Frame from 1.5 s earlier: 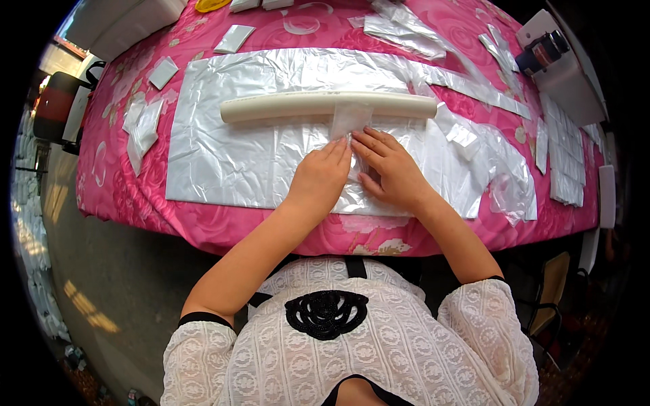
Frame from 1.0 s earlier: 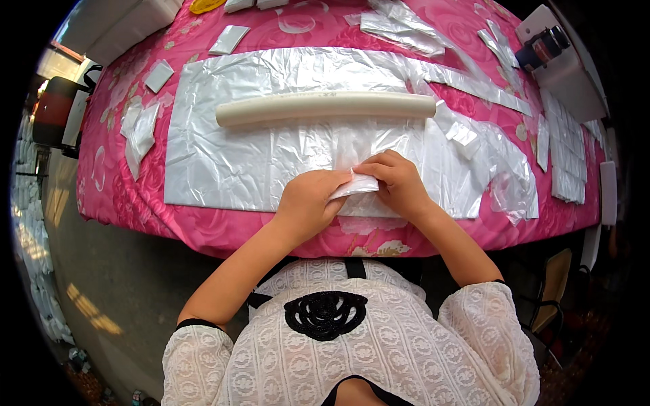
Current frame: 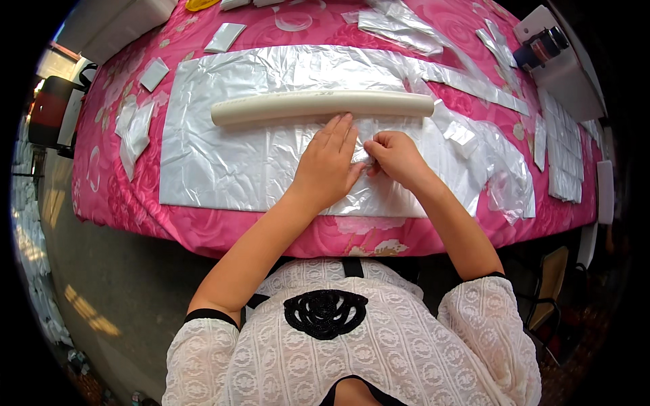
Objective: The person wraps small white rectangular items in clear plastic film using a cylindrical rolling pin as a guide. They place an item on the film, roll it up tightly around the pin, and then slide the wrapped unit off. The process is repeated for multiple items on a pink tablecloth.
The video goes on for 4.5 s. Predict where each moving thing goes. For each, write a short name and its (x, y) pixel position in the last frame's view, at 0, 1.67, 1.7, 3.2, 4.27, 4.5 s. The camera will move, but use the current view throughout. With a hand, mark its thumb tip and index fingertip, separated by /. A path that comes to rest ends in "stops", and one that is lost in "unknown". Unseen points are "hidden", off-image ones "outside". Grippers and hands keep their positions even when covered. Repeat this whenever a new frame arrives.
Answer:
small folded white plastic bag: (357, 150) (325, 205) (320, 210) (172, 206) (136, 174) (136, 174)
left hand: (355, 163)/(354, 124) (319, 263)/(320, 263) (319, 262)/(320, 263) (162, 206)/(157, 206) (193, 170)/(185, 148) (233, 179)/(230, 156)
right hand: (367, 143)/(367, 157) (338, 205)/(330, 173) (333, 211)/(324, 179) (320, 225)/(306, 210) (418, 136)/(427, 112) (428, 140)/(443, 116)

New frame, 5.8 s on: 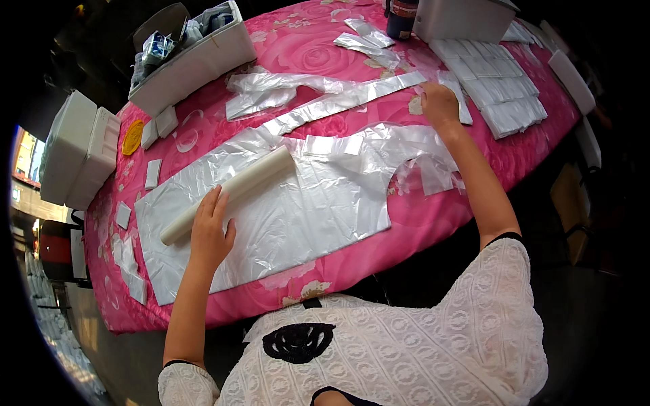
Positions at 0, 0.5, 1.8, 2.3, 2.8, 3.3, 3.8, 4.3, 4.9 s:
white cylindrical rolling pin: (225, 193) (215, 209) (298, 203) (288, 211) (289, 209) (284, 212) stops
large clear plastic film bag: (274, 208) (274, 208) (298, 181) (325, 180) (269, 202) (270, 203) (269, 204) (265, 203) (268, 197)
left hand: (229, 221)/(225, 193) (238, 206)/(227, 188) (317, 248)/(322, 237) (302, 244)/(310, 233) (181, 233)/(180, 226) (278, 223)/(269, 194) (285, 223)/(275, 195) (285, 224)/(275, 195) (254, 207)/(232, 184)
right hand: (419, 96)/(417, 94) (323, 175)/(316, 147) (408, 149)/(414, 146) (294, 272)/(288, 248) (324, 277)/(346, 267) (307, 283)/(326, 237) (291, 210)/(301, 194) (311, 82)/(305, 79) (228, 229)/(222, 188)

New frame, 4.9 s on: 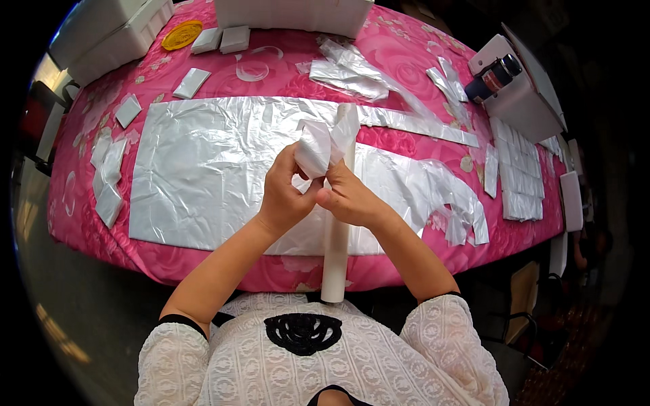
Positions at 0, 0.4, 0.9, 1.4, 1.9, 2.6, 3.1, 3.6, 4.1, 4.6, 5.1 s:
white cylindrical rolling pin: (340, 201) (340, 201) (340, 201) (340, 201) (340, 201) (340, 201) (340, 201) (340, 201) (322, 199) (243, 193) (211, 179)
large clear plastic film bag: (284, 167) (283, 169) (271, 172) (264, 175) (265, 177) (268, 179) (270, 189) (263, 179) (258, 179) (218, 178) (211, 174)
left hand: (320, 180)/(309, 146) (262, 173)/(258, 148) (206, 172)/(191, 151) (240, 210)/(242, 188) (241, 211)/(251, 199) (258, 218)/(257, 219) (238, 203)/(242, 203) (215, 195)/(216, 186) (210, 211)/(213, 186) (198, 221)/(197, 199) (217, 260)/(186, 225)
right hand: (319, 197)/(299, 144) (478, 142)/(464, 138) (336, 226)/(339, 190) (256, 226)/(249, 194) (267, 210)/(262, 190) (265, 225)/(260, 206) (346, 166)/(341, 161) (444, 173)/(464, 153) (324, 234)/(317, 197) (232, 200)/(225, 182) (189, 186)/(185, 164)

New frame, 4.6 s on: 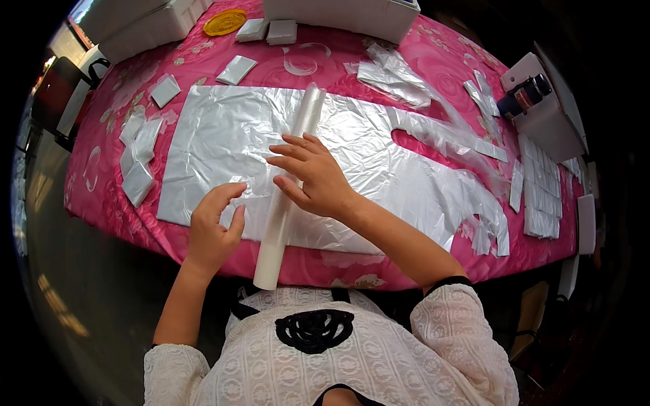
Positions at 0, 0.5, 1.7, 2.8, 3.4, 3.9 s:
white cylindrical rolling pin: (286, 185) (250, 168) (323, 160) (281, 145) (318, 153) (308, 155)
large clear plastic film bag: (262, 167) (250, 163) (322, 147) (289, 125) (329, 128) (333, 132)
left hand: (238, 209)/(240, 186) (249, 251)/(220, 212) (286, 287)/(297, 272) (280, 261)/(280, 244) (275, 291)/(302, 274) (293, 260)/(291, 245)
right hand: (275, 191)/(268, 172) (227, 173)/(223, 151) (319, 235)/(270, 177) (274, 236)/(277, 172) (302, 264)/(274, 224) (290, 237)/(280, 221)

